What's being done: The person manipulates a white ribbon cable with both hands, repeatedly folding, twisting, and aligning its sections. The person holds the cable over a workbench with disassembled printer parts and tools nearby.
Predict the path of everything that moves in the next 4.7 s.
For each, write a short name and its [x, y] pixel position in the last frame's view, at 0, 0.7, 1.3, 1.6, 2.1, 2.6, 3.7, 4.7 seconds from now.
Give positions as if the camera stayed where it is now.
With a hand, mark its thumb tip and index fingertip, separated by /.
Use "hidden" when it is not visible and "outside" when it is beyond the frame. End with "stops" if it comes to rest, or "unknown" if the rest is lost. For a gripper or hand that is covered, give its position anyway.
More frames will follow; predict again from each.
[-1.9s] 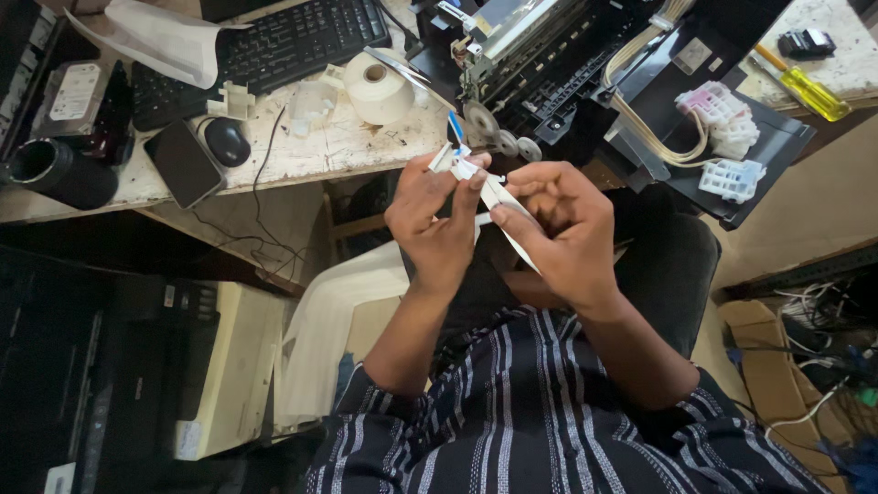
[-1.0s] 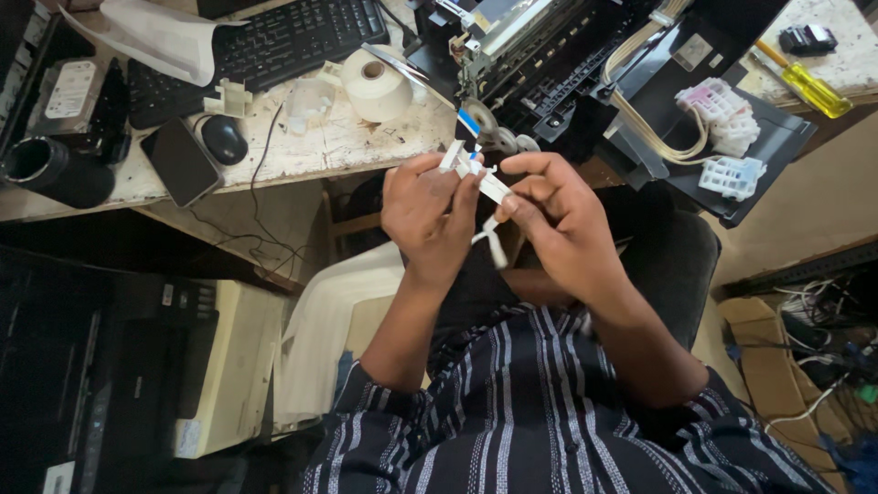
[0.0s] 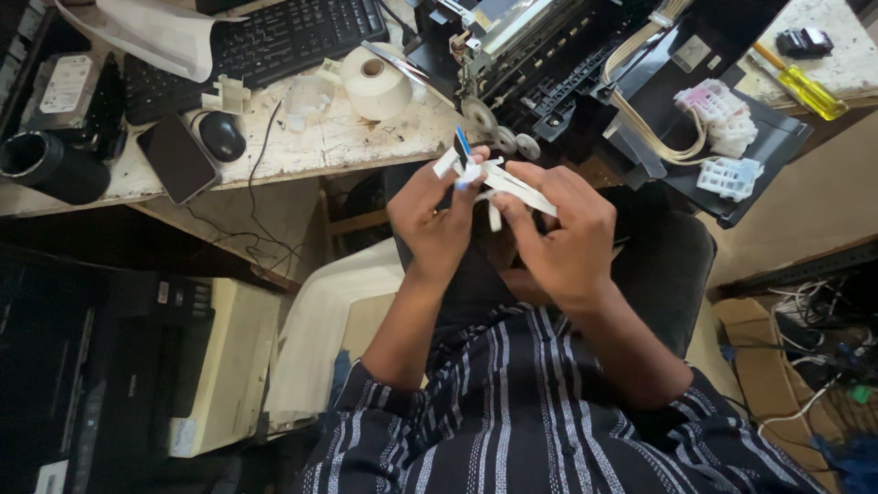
left hand: [471, 169]/[472, 156] [497, 197]/[494, 170] [477, 176]/[480, 172] [486, 174]/[490, 159] [494, 184]/[491, 172] [484, 180]/[483, 172] [501, 193]/[501, 191] [495, 184]/[490, 166]
right hand: [500, 199]/[511, 169] [522, 185]/[532, 166] [516, 191]/[531, 168] [522, 181]/[533, 157] [526, 197]/[539, 185] [519, 189]/[524, 182] [537, 201]/[537, 178] [541, 192]/[530, 172]

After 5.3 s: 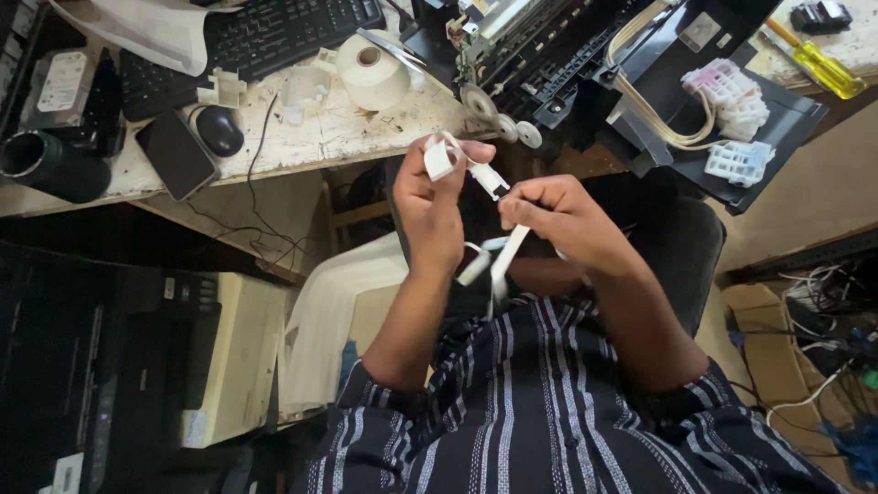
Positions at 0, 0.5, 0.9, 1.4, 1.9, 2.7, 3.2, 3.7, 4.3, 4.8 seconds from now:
white ribbon cable bundle: [494, 187] [495, 182] [490, 183] [482, 183] [481, 182] [498, 180] [502, 169] [508, 171] [503, 173] [493, 193]
left hand: [458, 155]/[465, 147] [434, 147]/[436, 149] [444, 151]/[440, 159] [444, 149]/[435, 166] [445, 161]/[438, 167] [463, 153]/[456, 168] [486, 173]/[496, 148] [505, 182]/[497, 133] [443, 164]/[487, 126] [416, 172]/[489, 177]
right hand: [505, 207]/[506, 226] [514, 192]/[511, 216] [540, 167]/[524, 164] [523, 180]/[522, 173] [513, 190]/[494, 170] [532, 170]/[513, 186] [522, 160]/[507, 176] [513, 167]/[509, 177] [511, 174]/[500, 180] [493, 201]/[493, 203]

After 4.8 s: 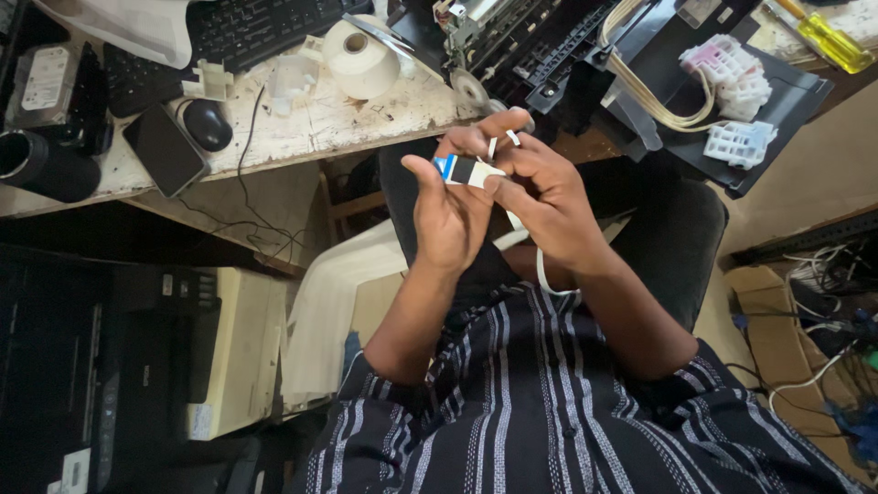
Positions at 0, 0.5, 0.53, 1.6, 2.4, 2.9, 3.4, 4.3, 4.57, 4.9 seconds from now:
white ribbon cable bundle: [486, 176] [484, 179] [484, 179] [477, 168] [503, 152] [501, 167] [455, 176] [517, 204] [521, 217] [536, 213]
left hand: [404, 155]/[481, 159] [395, 179]/[475, 177] [417, 183]/[475, 176] [393, 157]/[435, 151] [487, 164]/[449, 108] [504, 166]/[500, 148] [435, 136]/[460, 149] [494, 214]/[521, 217] [528, 209]/[533, 225] [545, 228]/[542, 235]
right hand: [485, 184]/[486, 186] [493, 190]/[490, 184] [492, 190]/[489, 184] [496, 182]/[499, 172] [523, 157]/[524, 153] [512, 169]/[516, 165] [560, 140]/[573, 137] [543, 147]/[487, 151] [574, 120]/[541, 114] [546, 142]/[518, 115]

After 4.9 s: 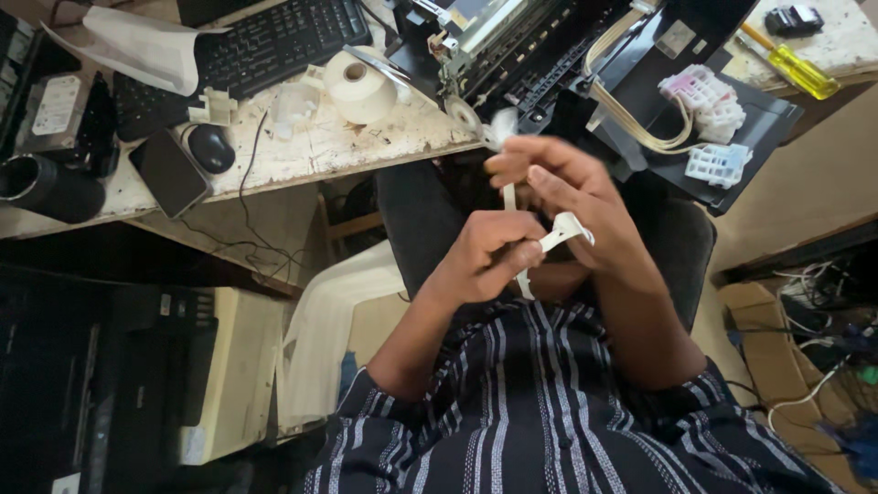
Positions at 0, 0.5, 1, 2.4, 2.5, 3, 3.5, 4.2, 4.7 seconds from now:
white ribbon cable bundle: [527, 233] [517, 216] [490, 159] [494, 180] [494, 179] [482, 185] [496, 181] [502, 162] [504, 157]
left hand: [535, 247]/[534, 253] [544, 286]/[549, 278] [450, 168]/[462, 174] [494, 167]/[486, 161] [492, 166]/[484, 154] [475, 161]/[485, 147] [488, 168]/[502, 154] [510, 181]/[500, 164] [505, 178]/[506, 166]
right hand: [534, 167]/[507, 143] [541, 175]/[512, 153] [578, 146]/[582, 127] [500, 158]/[498, 139] [503, 159]/[503, 138] [551, 189]/[543, 165] [514, 150]/[515, 138] [519, 139]/[524, 132] [516, 134]/[526, 123]

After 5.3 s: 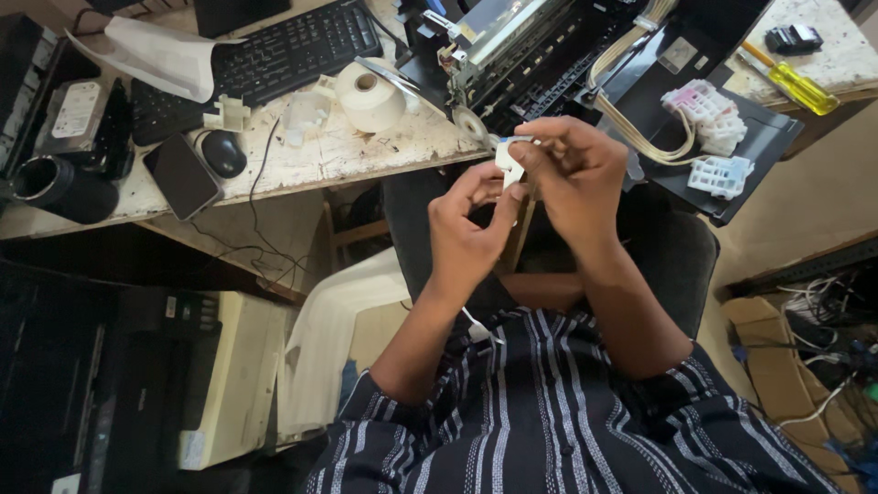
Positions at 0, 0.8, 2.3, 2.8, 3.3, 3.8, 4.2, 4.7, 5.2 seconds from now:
white ribbon cable bundle: [510, 167] [504, 199] [513, 226] [482, 185] [459, 170] [466, 170] stops
left hand: [516, 186]/[512, 167] [494, 166]/[498, 150] [519, 203]/[517, 172] [467, 139]/[466, 116] [421, 116]/[418, 92] [438, 124]/[434, 98] [438, 128]/[434, 99] [439, 132]/[433, 102] [426, 120]/[418, 94]
right hand: [519, 145]/[523, 132] [504, 151]/[522, 118] [507, 173]/[534, 152] [498, 190]/[495, 149] [470, 203]/[463, 174] [476, 196]/[469, 175] [482, 188]/[468, 186] stops

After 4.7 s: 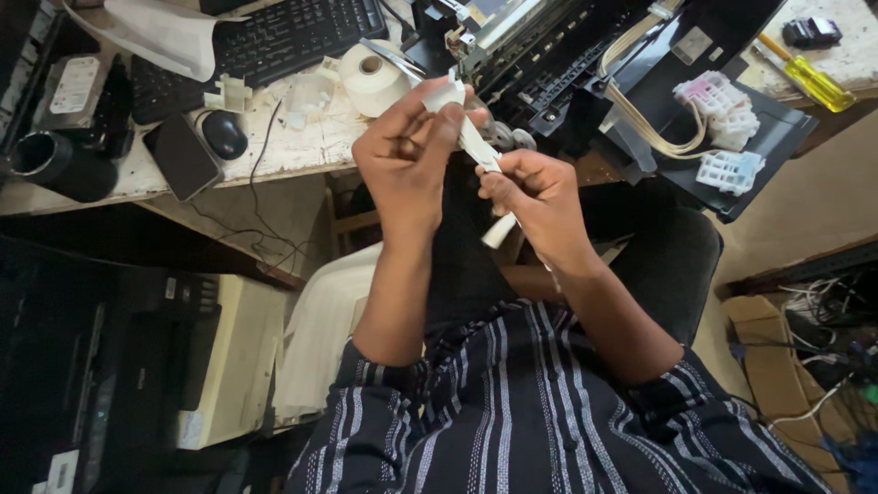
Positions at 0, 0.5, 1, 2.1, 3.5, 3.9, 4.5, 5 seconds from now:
white ribbon cable bundle: [481, 152] [478, 151] [439, 131] [393, 157] [482, 190] [481, 205] stops
left hand: [451, 110]/[446, 79] [437, 98]/[430, 70] [344, 48]/[337, 28] [274, 116]/[272, 106] [472, 189]/[476, 183] [463, 175]/[471, 170] [483, 182]/[501, 179] [488, 213]/[498, 188]
right hand: [489, 176]/[480, 172] [493, 174]/[480, 171] [494, 193]/[478, 182] [499, 200]/[493, 165] [535, 175]/[536, 161] [546, 184]/[553, 169] [517, 183]/[525, 170] [516, 185]/[525, 172]

